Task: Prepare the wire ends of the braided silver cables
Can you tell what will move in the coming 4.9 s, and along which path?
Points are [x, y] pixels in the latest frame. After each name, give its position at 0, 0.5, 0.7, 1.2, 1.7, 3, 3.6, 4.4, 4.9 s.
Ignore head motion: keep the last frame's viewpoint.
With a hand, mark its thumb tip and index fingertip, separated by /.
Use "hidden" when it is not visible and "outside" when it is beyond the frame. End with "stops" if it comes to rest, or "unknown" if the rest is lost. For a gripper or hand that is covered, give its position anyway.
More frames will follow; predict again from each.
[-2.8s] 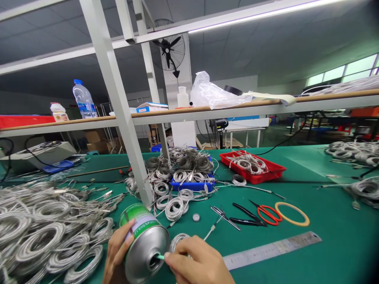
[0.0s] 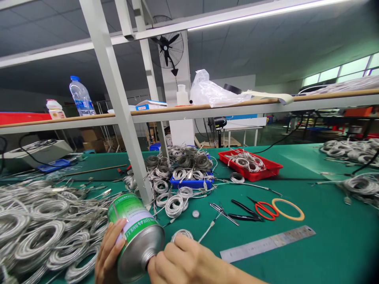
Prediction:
green metal can: [136, 235] [136, 234] [138, 234] [139, 235] [139, 236] [117, 236] [119, 235] [116, 235] [122, 237]
thin green swab stick: hidden hidden [160, 256] [170, 252] [167, 248] hidden [250, 217] [247, 219] [243, 218]
left hand: [130, 242]/[123, 244] [130, 241]/[123, 241] [130, 242]/[122, 239] [136, 242]/[124, 234] [139, 241]/[125, 227] [134, 228]/[97, 218] [136, 227]/[100, 218] [135, 227]/[97, 218] [139, 229]/[104, 216]
right hand: [158, 269]/outside [157, 259]/[165, 267] [170, 257]/[175, 256] [196, 256]/[194, 255] [191, 253]/[188, 254] unknown

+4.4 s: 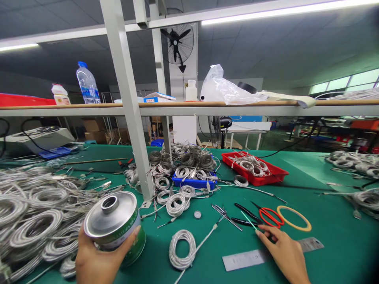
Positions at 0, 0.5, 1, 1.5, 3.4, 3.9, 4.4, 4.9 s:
green metal can: [117, 231] [123, 234] [130, 233] [135, 233] [140, 238] [137, 237] [140, 233] [139, 238]
small round metal cap: [198, 215] [197, 215] [195, 203] [198, 208] hidden hidden hidden [186, 205]
left hand: [137, 224]/[98, 211] [141, 227]/[105, 210] [145, 230]/[112, 210] [149, 231]/[119, 210] [153, 238]/[132, 212] [150, 239]/[129, 212] [150, 238]/[130, 211] [149, 235]/[126, 215]
right hand: [258, 231]/[258, 228] [198, 215]/[198, 211] [195, 202]/[193, 200] [197, 204]/[195, 205] [135, 211]/[126, 195] [125, 214]/[124, 199] [122, 194]/[134, 210] [80, 193]/[109, 206]

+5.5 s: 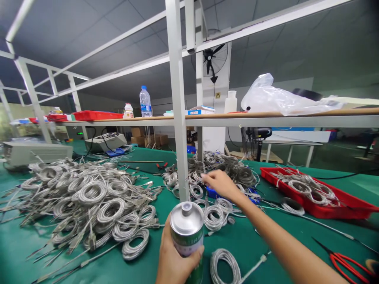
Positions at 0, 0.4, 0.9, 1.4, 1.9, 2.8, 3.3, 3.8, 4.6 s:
small round metal cap: [231, 220] [230, 221] [204, 197] [188, 191] [182, 199] [183, 206] stops
right hand: [202, 185]/[203, 183] [230, 222]/[231, 217] [206, 203]/[205, 196] [191, 196]/[191, 188] [184, 202]/[181, 194] [188, 216]/[182, 208] [182, 210]/[185, 210] [185, 215]/[175, 213] [183, 213]/[181, 210]

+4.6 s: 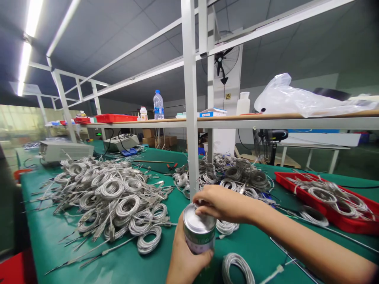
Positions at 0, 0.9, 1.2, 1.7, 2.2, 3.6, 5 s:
right hand: [197, 212]/[195, 209] [200, 212]/[192, 209] [190, 216]/[197, 205] [183, 205]/[197, 206] [187, 217]/[194, 207] [184, 204]/[200, 203] [193, 207]/[202, 205]

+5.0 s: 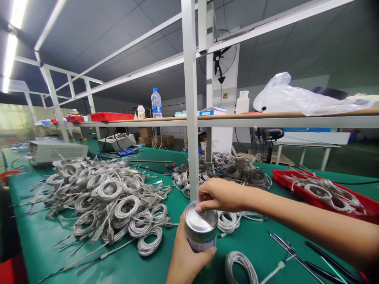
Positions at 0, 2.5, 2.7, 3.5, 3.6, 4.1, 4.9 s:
green metal can: [201, 236] [174, 179] stops
thin green swab stick: [333, 271] [333, 271] [352, 282] outside [348, 281] [326, 268] outside
coiled braided silver cable: [242, 269] [242, 269] [242, 269] [242, 269] [242, 269] [236, 269] [249, 276]
left hand: [210, 245]/[192, 209] [185, 175]/[166, 167] [185, 180]/[164, 173] outside outside [292, 273]/[292, 274] [312, 283]/[306, 278]

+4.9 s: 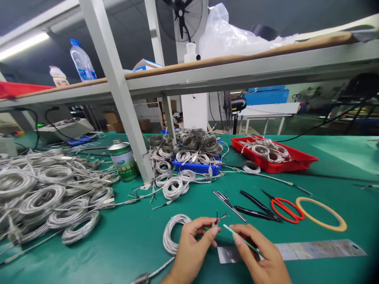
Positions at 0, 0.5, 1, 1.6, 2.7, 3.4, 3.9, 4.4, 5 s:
thin green swab stick: [240, 237] [240, 242] [239, 250] [237, 254] [233, 239] [230, 237] [230, 240] stops
left hand: [218, 227]/[219, 223] [220, 232]/[220, 226] [220, 232]/[221, 231] [220, 234]/[222, 231] [221, 233]/[225, 229] [224, 237]/[224, 241] stops
right hand: [236, 238]/[229, 231] [233, 241]/[226, 231] [231, 245]/[226, 238] [229, 248]/[222, 239] [234, 243]/[226, 237] [237, 243]/[226, 234] [237, 244]/[227, 237] stops

